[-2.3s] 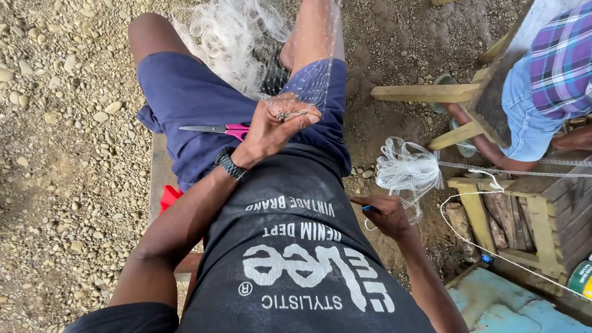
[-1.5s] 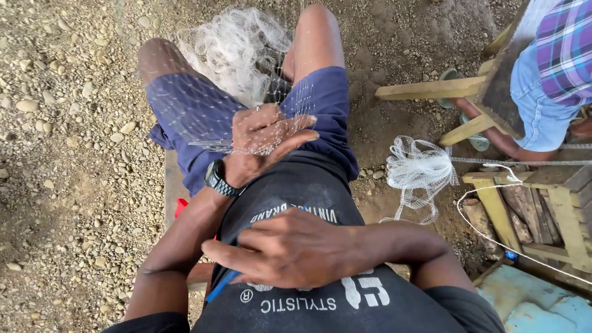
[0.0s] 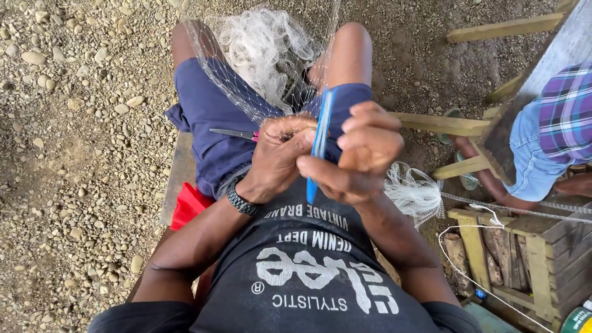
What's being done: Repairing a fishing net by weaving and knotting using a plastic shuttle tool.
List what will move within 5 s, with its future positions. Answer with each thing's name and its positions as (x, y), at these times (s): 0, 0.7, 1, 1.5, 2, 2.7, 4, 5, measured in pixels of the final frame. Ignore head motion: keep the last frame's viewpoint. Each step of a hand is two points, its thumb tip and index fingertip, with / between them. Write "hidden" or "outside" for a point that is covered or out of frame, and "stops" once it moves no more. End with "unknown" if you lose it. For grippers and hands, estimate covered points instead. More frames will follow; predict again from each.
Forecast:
blue plastic netting shuttle: (320, 146) (527, 151) (513, 132) (551, 180) (420, 210) (373, 224) (399, 173) (376, 133)
white fishing net: (265, 74) (246, 76) (240, 77) (244, 76) (267, 73) (307, 81) (264, 68) (281, 82)
left hand: (317, 134)/(321, 129) (307, 127)/(304, 106) (288, 117)/(301, 107) (296, 112)/(307, 106) (326, 117)/(335, 112) (352, 132)/(355, 135) (314, 131)/(308, 124) (333, 146)/(331, 140)
right hand: (308, 166)/(308, 161) (524, 156)/(503, 125) (510, 137)/(501, 112) (556, 190)/outside (412, 208)/(404, 197) (363, 218)/(360, 211) (386, 162)/(385, 148) (345, 134)/(339, 137)

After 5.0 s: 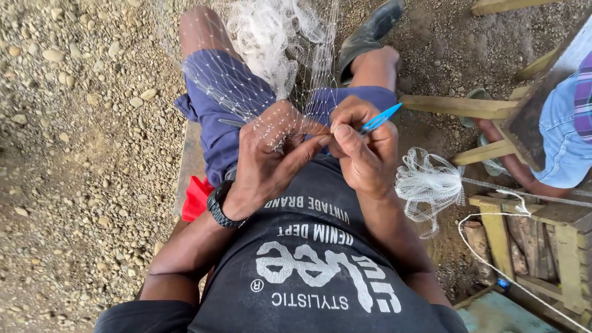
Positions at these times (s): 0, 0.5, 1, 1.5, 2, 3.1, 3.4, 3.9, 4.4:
blue plastic netting shuttle: (375, 122) (416, 129) (429, 127) (413, 144) (402, 138) (363, 102) (298, 84) hidden hidden
pink-handled scissors: (234, 123) (234, 123) (234, 123) (234, 123) (234, 123) (234, 123) (234, 123) (284, 132) (313, 144)
white fishing net: (268, 72) (314, 84) (322, 88) (332, 87) (318, 79) (266, 68) (267, 63) (267, 62) (257, 64)
left hand: (326, 138)/(324, 132) (357, 156)/(358, 148) (369, 153)/(365, 146) (375, 151)/(368, 147) (354, 134)/(357, 127) (270, 97)/(268, 80) (248, 95)/(244, 74) (268, 101)/(268, 88) (266, 113)/(276, 97)
right hand: (341, 124)/(336, 128) (382, 132)/(371, 136) (402, 128)/(380, 118) (374, 135)/(365, 133) (364, 135)/(355, 138) (377, 70)/(359, 65) (324, 91)/(320, 85) (290, 136)/(277, 125) (322, 150)/(310, 132)

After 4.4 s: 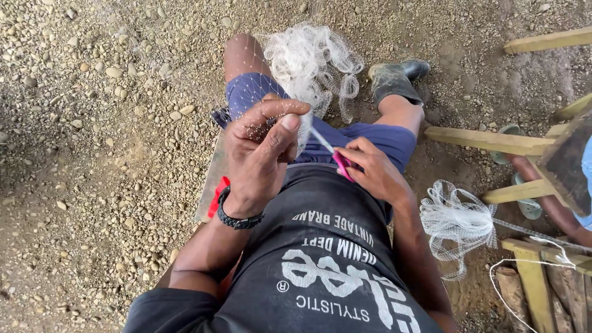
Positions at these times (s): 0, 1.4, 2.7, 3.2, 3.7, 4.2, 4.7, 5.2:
pink-handled scissors: (335, 154) (359, 157) (363, 151) (365, 148) (371, 165) (359, 154) stops
white fishing net: (291, 79) (321, 90) (331, 91) (335, 91) (331, 88) (329, 92) (322, 90) (320, 91)
left hand: (295, 121)/(305, 108) (340, 158)/(351, 149) (348, 161)/(357, 147) (347, 160)/(357, 143) (343, 156)/(351, 134) (346, 162)/(351, 138) (336, 161)/(348, 135) (339, 161)/(348, 136)
right hand: (343, 169)/(333, 150) (342, 153)/(363, 124) (350, 143)/(364, 122) (346, 145)/(366, 120) (343, 161)/(369, 132) (349, 151)/(364, 121) (351, 151)/(362, 122) (357, 142)/(361, 122)

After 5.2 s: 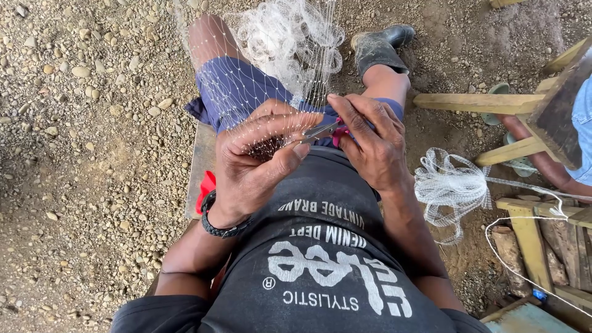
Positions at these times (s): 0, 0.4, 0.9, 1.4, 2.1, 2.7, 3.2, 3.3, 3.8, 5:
pink-handled scissors: (331, 130) (331, 128) (332, 127) (331, 127) (346, 129) (279, 154) stops
white fishing net: (275, 68) (274, 68) (278, 67) (277, 67) (278, 68) (272, 52) (270, 44) (274, 43) (296, 49) (266, 68)
left hand: (306, 145)/(313, 116) (307, 144)/(312, 115) (310, 146)/(314, 117) (307, 146)/(312, 117) (306, 144)/(311, 118) (265, 60)/(269, 42) (274, 65)/(279, 52) (289, 69)/(291, 56) (341, 116)/(346, 94) (308, 124)/(308, 115)
right hand: (332, 121)/(333, 98) (336, 116)/(333, 99) (332, 117)/(334, 97) (332, 117)/(333, 98) (328, 127)/(340, 104) (304, 156)/(292, 150) (290, 130)/(285, 131) (302, 107)/(297, 108) (327, 100)/(314, 86) (555, 139)/(512, 120)

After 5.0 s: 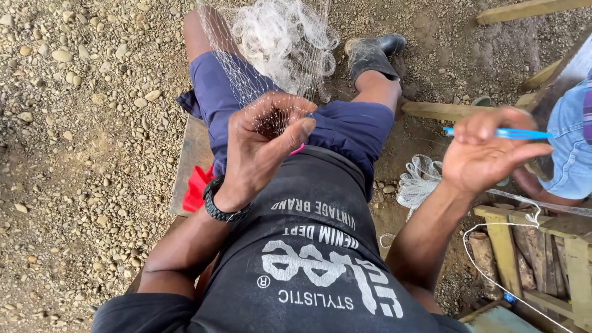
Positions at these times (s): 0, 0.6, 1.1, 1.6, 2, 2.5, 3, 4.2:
blue plastic netting shuttle: (501, 133) (339, 130) (341, 130) (332, 136) (325, 140) (316, 133) (495, 230) (383, 241)
white fishing net: (273, 60) (283, 70) (283, 71) (284, 72) (284, 70) (278, 72) (274, 73) (278, 65)
left hand: (312, 120)/(312, 111) (330, 146)/(331, 125) (329, 147)/(330, 129) (333, 145)/(335, 126) (330, 143)/(334, 124) (321, 137)/(322, 114) (323, 128)/(325, 112) (321, 128)/(326, 124)
right hand: (540, 148)/(501, 128) (346, 125)/(355, 114) (350, 127)/(359, 116) (353, 142)/(357, 114) (316, 183)/(352, 138) (320, 137)/(324, 121) (585, 280)/(533, 236) (367, 233)/(355, 217)

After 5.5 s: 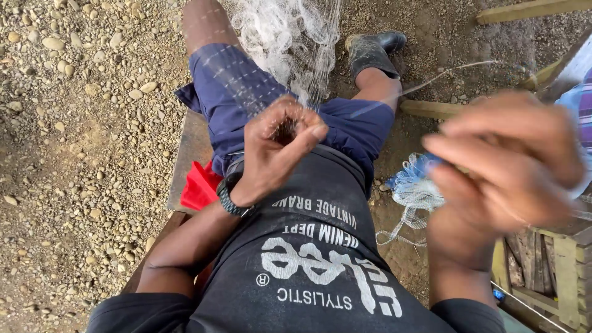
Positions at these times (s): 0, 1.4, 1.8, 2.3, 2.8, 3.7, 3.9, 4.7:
blue plastic netting shuttle: (426, 165) (353, 102) (344, 116) (440, 143) (434, 146) (513, 187) (484, 230) (410, 210)
white fishing net: (278, 60) (275, 63) (276, 65) (285, 68) (303, 69) stops
left hand: (320, 126)/(317, 125) (298, 107)/(315, 139) (300, 115)/(322, 142) (340, 146)/(336, 143) (348, 149)/(350, 152) (343, 149)/(349, 154) (345, 153)/(351, 155) (348, 153)/(351, 157)
right hand: (439, 165)/(435, 139) (368, 79)/(361, 81) (351, 115)/(352, 104) (452, 157)/(425, 138) (445, 150)/(422, 145) (487, 183)/(473, 169) (475, 216)/(446, 208) (393, 213)/(379, 206)

